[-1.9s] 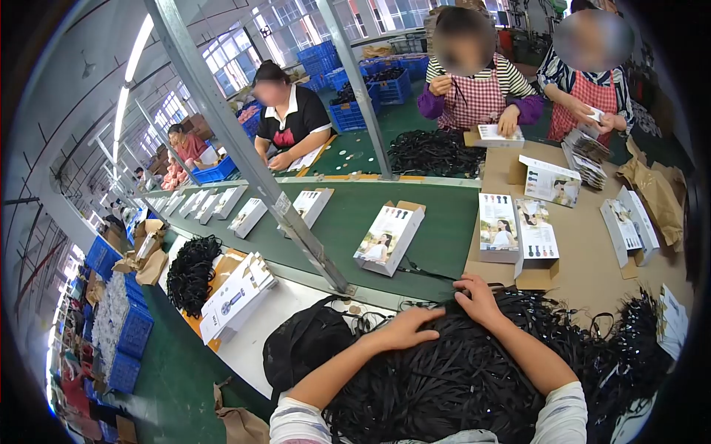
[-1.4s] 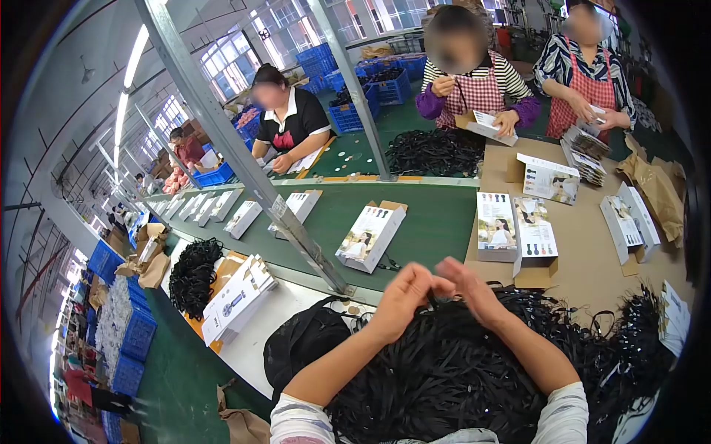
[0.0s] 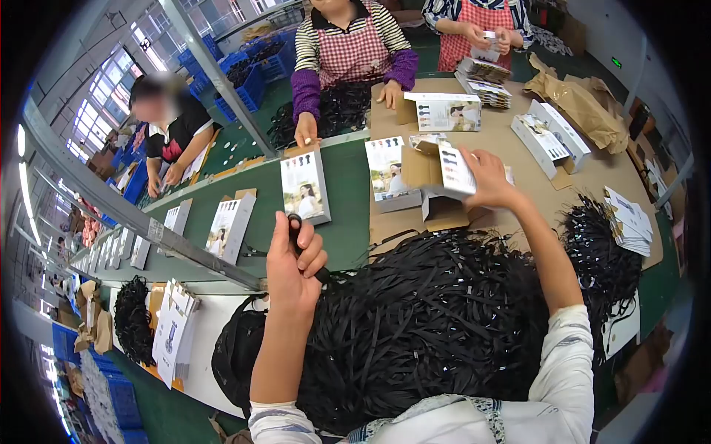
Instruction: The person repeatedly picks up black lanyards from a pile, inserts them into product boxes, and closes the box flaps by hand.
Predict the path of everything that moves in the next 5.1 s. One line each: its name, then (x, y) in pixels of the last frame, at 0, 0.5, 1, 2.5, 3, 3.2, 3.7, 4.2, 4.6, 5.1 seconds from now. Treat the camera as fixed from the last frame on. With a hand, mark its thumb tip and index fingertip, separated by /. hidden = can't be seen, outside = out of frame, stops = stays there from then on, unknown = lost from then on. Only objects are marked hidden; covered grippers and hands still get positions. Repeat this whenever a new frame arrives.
white fan box: (464, 172) (401, 265) (389, 237) (410, 256) (419, 253) (422, 251) (432, 247) (316, 170) (264, 208) (206, 228)
black lanyard: (294, 231) (284, 224) hidden (233, 150) (277, 170) (296, 179) (345, 202) hidden hidden hidden
left hand: (274, 213)/(293, 225) (243, 186)/(268, 200) (303, 238)/(283, 212) outside unknown
right hand: (467, 203)/(462, 148) (417, 283)/(393, 225) (406, 263)/(398, 198) (418, 271)/(402, 214) unknown

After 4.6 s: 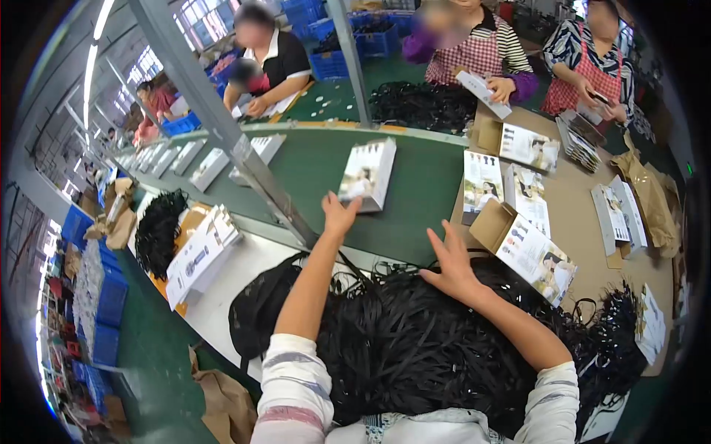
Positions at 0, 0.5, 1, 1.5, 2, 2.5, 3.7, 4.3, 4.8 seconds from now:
white fan box: (368, 174) (314, 170) stops
white fan box: (530, 255) (530, 255) (530, 255) (530, 255) (530, 255) (549, 255) (491, 210) (393, 197) (393, 197)
black lanyard: hidden (374, 277) (526, 393) (600, 366) (516, 347) (461, 261) hidden hidden hidden
left hand: (359, 200)/(342, 195) (364, 282)/(362, 276) (512, 404)/(547, 393) (674, 315)/(658, 341) (510, 348)/(509, 362) (467, 235)/(466, 256) (463, 278)/(440, 234) (393, 258)/(396, 242) (432, 303)/(435, 302)
right hand: (423, 272)/(434, 228) (438, 273)/(441, 244) (458, 416)/(449, 371) outside/(463, 424) (527, 341)/(538, 340) (536, 283)/(557, 234) (453, 232)/(508, 191) (474, 277)/(481, 256) (456, 304)/(474, 235)

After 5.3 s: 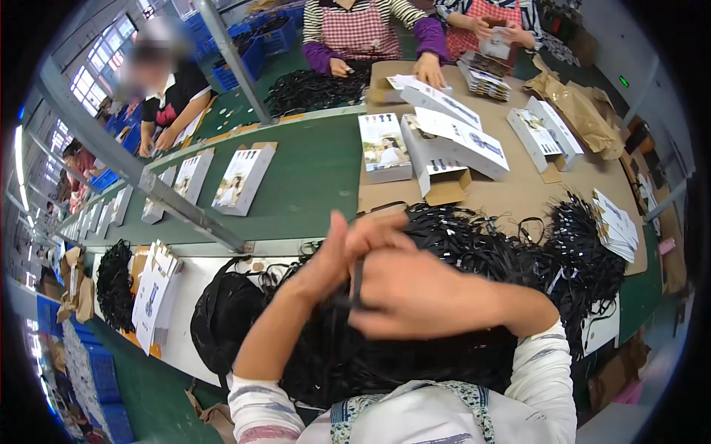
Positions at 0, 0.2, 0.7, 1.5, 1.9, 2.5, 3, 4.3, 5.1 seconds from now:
white fan box: (463, 141) (463, 141) (467, 141) (393, 242) (402, 186) (312, 176) (203, 189) stops
white fan box: hidden hidden hidden hidden hidden (397, 155) (397, 155) (397, 155) (349, 195)
black lanyard: (358, 283) (402, 247) (360, 216) (341, 145) hidden hidden hidden hidden hidden
black lanyard: hidden hidden hidden hidden hidden hidden hidden (331, 219) (319, 181)
left hand: (328, 205)/(386, 217) (398, 256)/(405, 275) (348, 179)/(354, 207) (382, 154)/(352, 153) (367, 242)/(335, 204) (297, 203)/(302, 204) (343, 267)/(332, 265) (311, 182)/(320, 197) (295, 178)/(278, 155)
right hand: (362, 319)/(373, 305) (413, 246)/(421, 239) (452, 159)/(465, 123) (422, 252)/(417, 195) (435, 183)/(427, 160) (381, 229)/(385, 203) (383, 228)/(383, 208) (390, 198)/(397, 158) (408, 243)/(393, 190)

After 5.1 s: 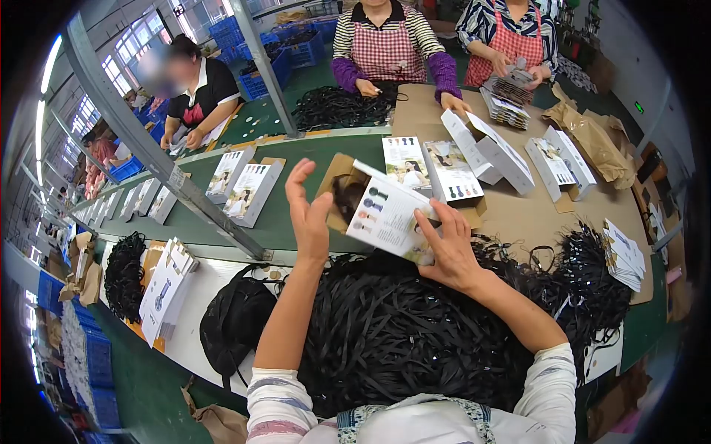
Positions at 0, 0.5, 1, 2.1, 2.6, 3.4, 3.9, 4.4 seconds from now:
white fan box: (387, 213) (334, 185) (203, 200) stops
white fan box: (453, 173) (453, 173) (453, 173) (453, 173) (457, 176) (409, 255) (382, 237) (288, 180)
black lanyard: hidden hidden hidden (402, 225) (352, 213) (431, 242) hidden hidden
left hand: (327, 193)/(311, 169) (336, 215)/(324, 203) (356, 260)/(354, 251) (376, 226)/(375, 254) (335, 187)/(347, 204) (451, 264)/(439, 228) (341, 263)/(343, 237) (311, 226)/(304, 224)
right hand: (426, 263)/(417, 212) (362, 227)/(371, 184) (394, 241)/(389, 230) (425, 227)/(439, 250) (481, 200)/(489, 194) (440, 216)/(437, 214) (416, 190)/(403, 181) (421, 240)/(418, 227)

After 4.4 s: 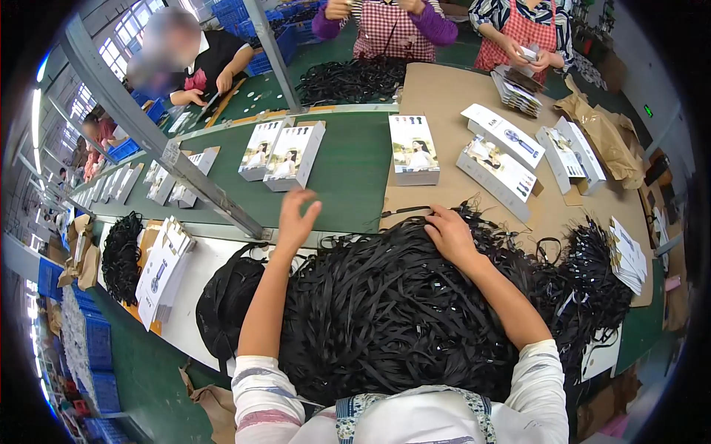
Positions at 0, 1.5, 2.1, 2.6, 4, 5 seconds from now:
white fan box: (497, 178) (497, 178) (497, 178) (497, 178) (508, 162) (465, 223)
black lanyard: hidden (436, 229) (466, 204) (452, 194) (424, 208) (457, 185)
left hand: (314, 205)/(305, 203) (418, 209)/(413, 226) (498, 159)/(493, 162) (434, 119)/(466, 145) (433, 219)/(423, 234) (447, 217)/(448, 168)
right hand: (428, 224)/(426, 210) (457, 237)/(458, 251) (442, 250)/(432, 200) (449, 222)/(450, 218) (524, 197)/(526, 191) (490, 234)/(483, 232)

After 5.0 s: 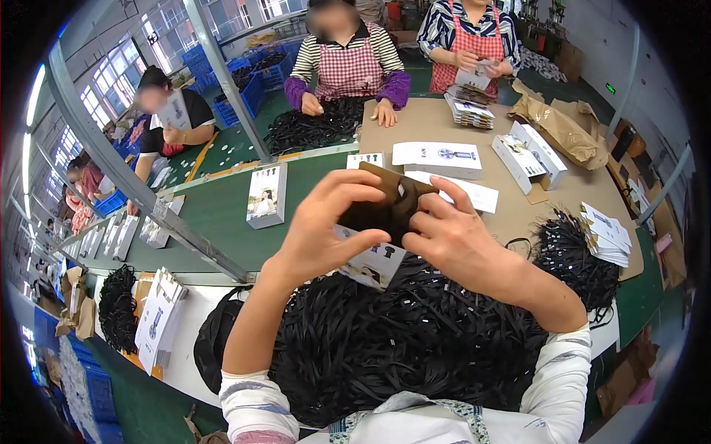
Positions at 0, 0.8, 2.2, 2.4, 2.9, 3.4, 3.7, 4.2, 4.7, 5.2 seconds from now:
white fan box: (375, 235) (252, 223) stops
black lanyard: hidden hidden (394, 279) (484, 266) (441, 267) (403, 298) (478, 167) (400, 222) (324, 226) (289, 261)
left hand: (381, 235)/(372, 196) (275, 242)/(266, 246) (423, 242)/(403, 241) (491, 243)/(467, 236) (472, 222)/(466, 228) (401, 290)/(411, 322) (468, 208)/(474, 204) (378, 202)/(402, 202) (303, 208)/(322, 220) (259, 244)/(282, 257)
right hand: (427, 244)/(419, 243) (394, 265)/(385, 240) (401, 355)/(343, 298) (440, 247)/(397, 221) (419, 287)/(395, 266) (418, 277)/(433, 293) (530, 139)/(507, 179) (421, 238)/(417, 242) (367, 328)/(365, 315) (384, 376)/(373, 365)

